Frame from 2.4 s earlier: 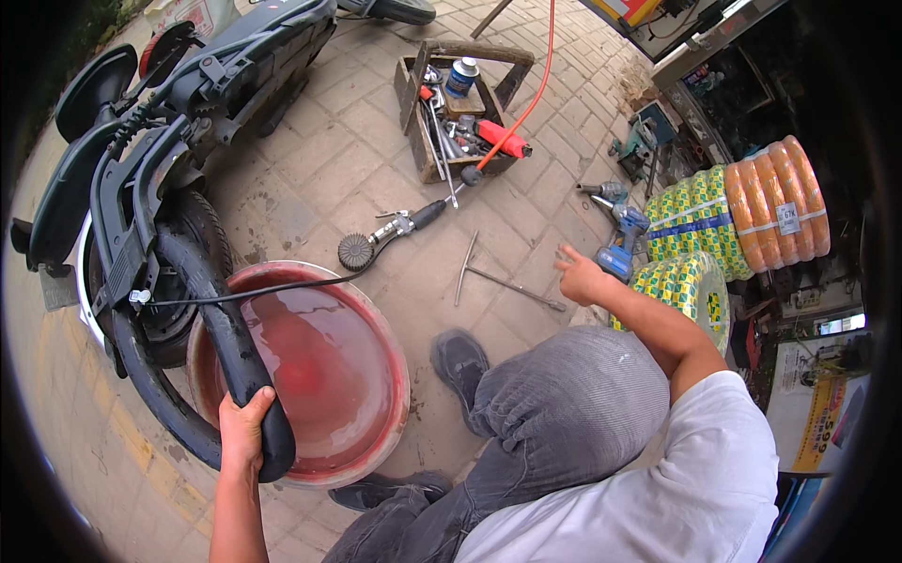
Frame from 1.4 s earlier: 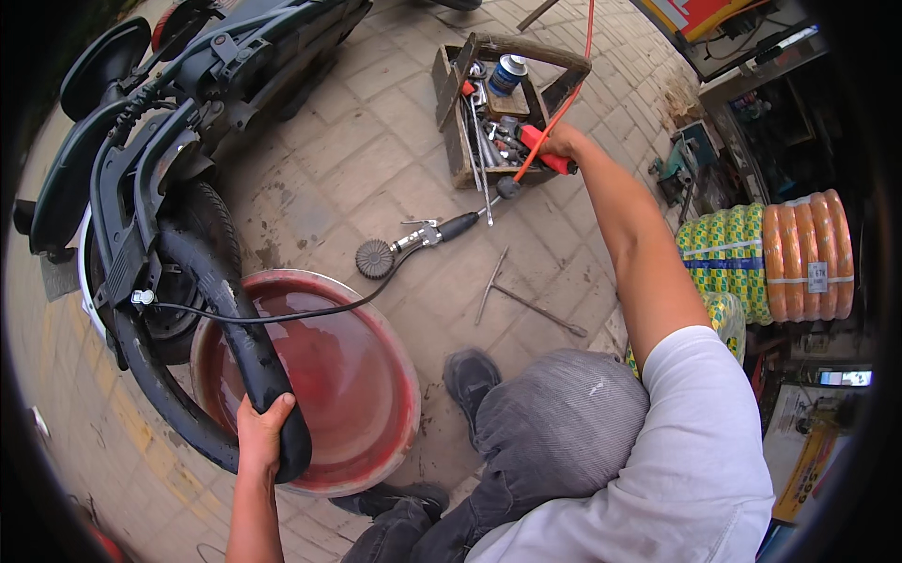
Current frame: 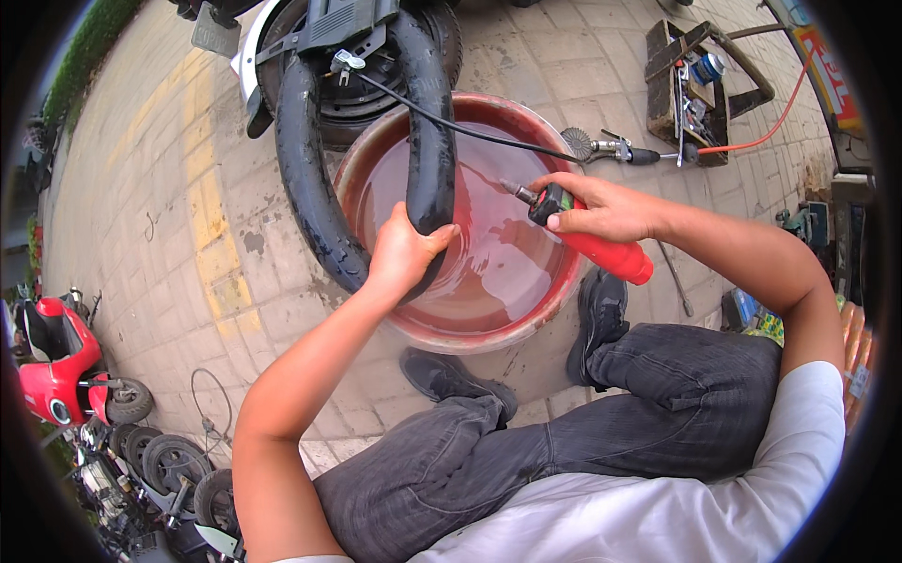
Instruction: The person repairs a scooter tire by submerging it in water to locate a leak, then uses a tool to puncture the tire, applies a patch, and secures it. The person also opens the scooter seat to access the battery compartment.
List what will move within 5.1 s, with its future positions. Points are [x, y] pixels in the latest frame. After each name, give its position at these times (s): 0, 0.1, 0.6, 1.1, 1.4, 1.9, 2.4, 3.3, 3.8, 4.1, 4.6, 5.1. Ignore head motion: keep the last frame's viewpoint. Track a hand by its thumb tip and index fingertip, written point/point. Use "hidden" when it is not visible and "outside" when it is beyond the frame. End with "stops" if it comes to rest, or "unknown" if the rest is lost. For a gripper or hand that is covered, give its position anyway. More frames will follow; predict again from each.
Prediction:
black rubber inner tube: [430, 190] [432, 189] [440, 184] [441, 180] [462, 153] [456, 144] [461, 143] [443, 177] stops
red cordless rotary grinder: [581, 229] [577, 231] [513, 186] [511, 182] [520, 159] [507, 155] [509, 153] [516, 179] [518, 180] [517, 173] stops
left hand: [456, 229]/[421, 214] [458, 228]/[424, 212] [464, 226]/[426, 213] [472, 224]/[432, 212] [485, 215]/[447, 199] [484, 213]/[448, 198] [487, 210]/[452, 197] [469, 218]/[429, 211] stops
right hand: [550, 223]/[534, 192] [540, 230]/[526, 202] [503, 205]/[499, 171] [501, 206]/[495, 176] [519, 176]/[505, 144] [516, 173]/[495, 144] [510, 175]/[500, 145] [513, 202]/[504, 175] [510, 202]/[502, 177] [510, 196]/[504, 169] stops

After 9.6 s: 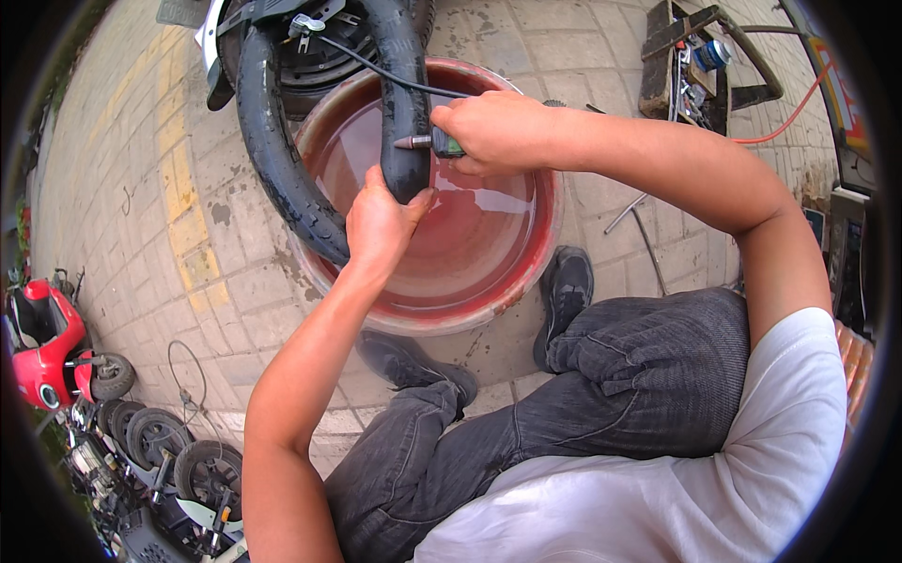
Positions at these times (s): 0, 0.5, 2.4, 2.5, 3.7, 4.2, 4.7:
red cordless rotary grinder: [464, 142] [468, 139] [474, 156] [475, 159] [456, 153] [465, 153] [474, 160]
left hand: [429, 194]/[389, 181] [429, 191]/[396, 181] [437, 186]/[406, 168] [437, 188]/[407, 169] [427, 191]/[385, 175] [431, 186]/[397, 173] [435, 184]/[406, 170]

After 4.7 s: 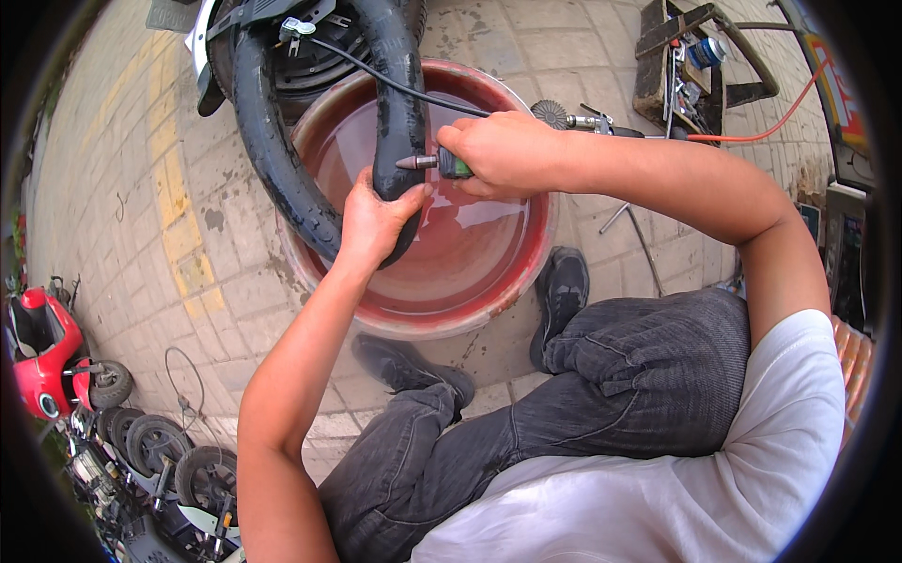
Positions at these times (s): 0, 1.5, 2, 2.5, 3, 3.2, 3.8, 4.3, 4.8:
black rubber inner tube: [399, 152] [398, 154] [394, 154] [397, 153] [399, 150] [379, 149] stops
red cordless rotary grinder: [469, 163] [467, 154] [450, 165] [455, 172] [472, 176] [497, 161] [731, 129] [676, 156] [676, 156]
wooden toolbox with handle: [684, 72] [684, 72] [684, 72] [684, 72] [684, 72] [684, 72] [684, 72] [690, 79] [668, 117]
left hand: [430, 187]/[400, 173] [427, 191]/[391, 179] [421, 195]/[379, 179] [425, 188]/[388, 177] [418, 188]/[394, 175] [401, 190]/[383, 176] [398, 189]/[374, 172] stops
right hand: [467, 183]/[465, 150] [463, 174]/[463, 143] [458, 179]/[451, 150] [462, 174]/[456, 151] [452, 198]/[452, 156] [436, 182]/[446, 142] [700, 114]/[712, 120] [669, 132]/[670, 129] [667, 114]/[666, 112]

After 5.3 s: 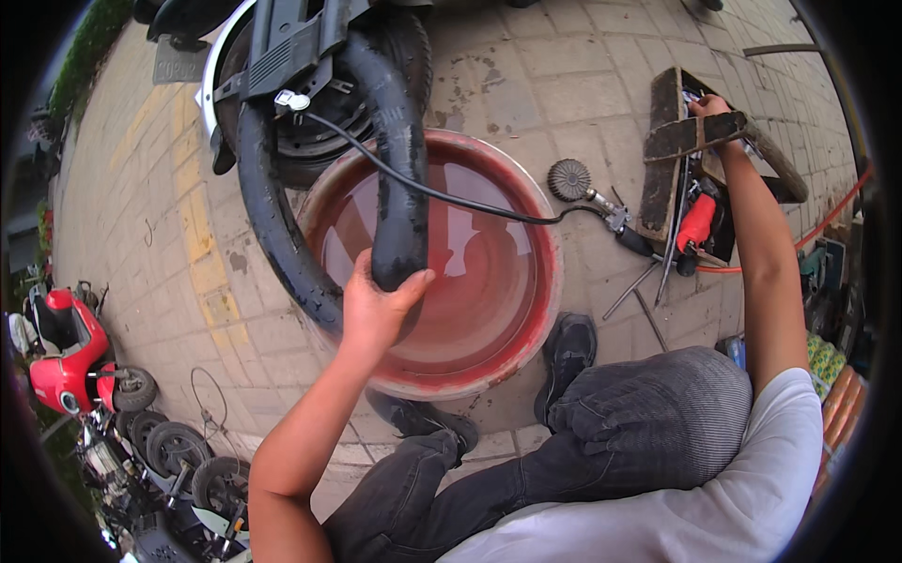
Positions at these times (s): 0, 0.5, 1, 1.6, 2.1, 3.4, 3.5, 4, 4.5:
black rubber inner tube: [402, 225] [398, 245] [306, 263] [361, 255] [364, 256] [358, 234] [367, 231] [348, 249] [351, 251]
white and red glue tube: hidden hidden [746, 178] [475, 305] [422, 295] [395, 273] [404, 269] [398, 279] [390, 285]
left hand: [429, 271]/[399, 252] [432, 300]/[392, 265] [331, 318]/[268, 263] [386, 321]/[390, 306] [393, 307]/[386, 294] [366, 292]/[368, 295] [371, 291]/[373, 289] [355, 299]/[359, 296] [346, 289]/[363, 295]
right hand: [695, 104]/[703, 106] [729, 123]/[731, 116] [753, 181]/[754, 182] [497, 311]/[493, 283] [443, 266]/[434, 269] [417, 240]/[398, 257] [422, 239]/[403, 256] [424, 245]/[393, 263] [423, 245]/[389, 268]

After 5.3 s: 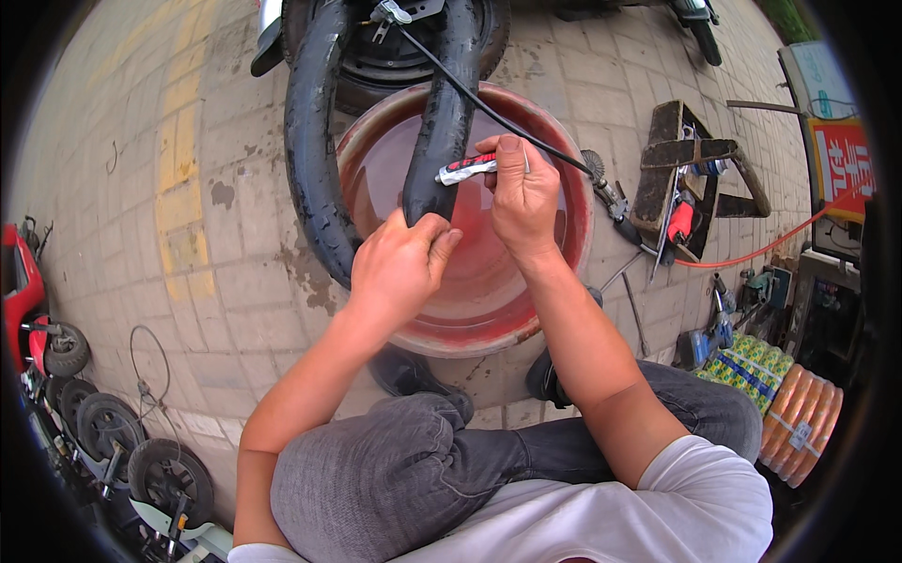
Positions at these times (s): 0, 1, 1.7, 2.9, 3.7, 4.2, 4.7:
white and red glue tube: [474, 167] [471, 168] [460, 169] [476, 204] [471, 212] [700, 203] hidden
left hand: [453, 235]/[442, 231] [456, 236]/[442, 232] [450, 235]/[440, 232] [429, 202]/[434, 221] [435, 230]/[427, 226] [433, 241]/[434, 232] [433, 247]/[443, 231]
right hand: [505, 134]/[481, 151] [495, 138]/[483, 150] [472, 140]/[474, 146] [516, 175]/[481, 189] [509, 180]/[473, 204] [713, 214]/[697, 205] [542, 167]/[540, 161]

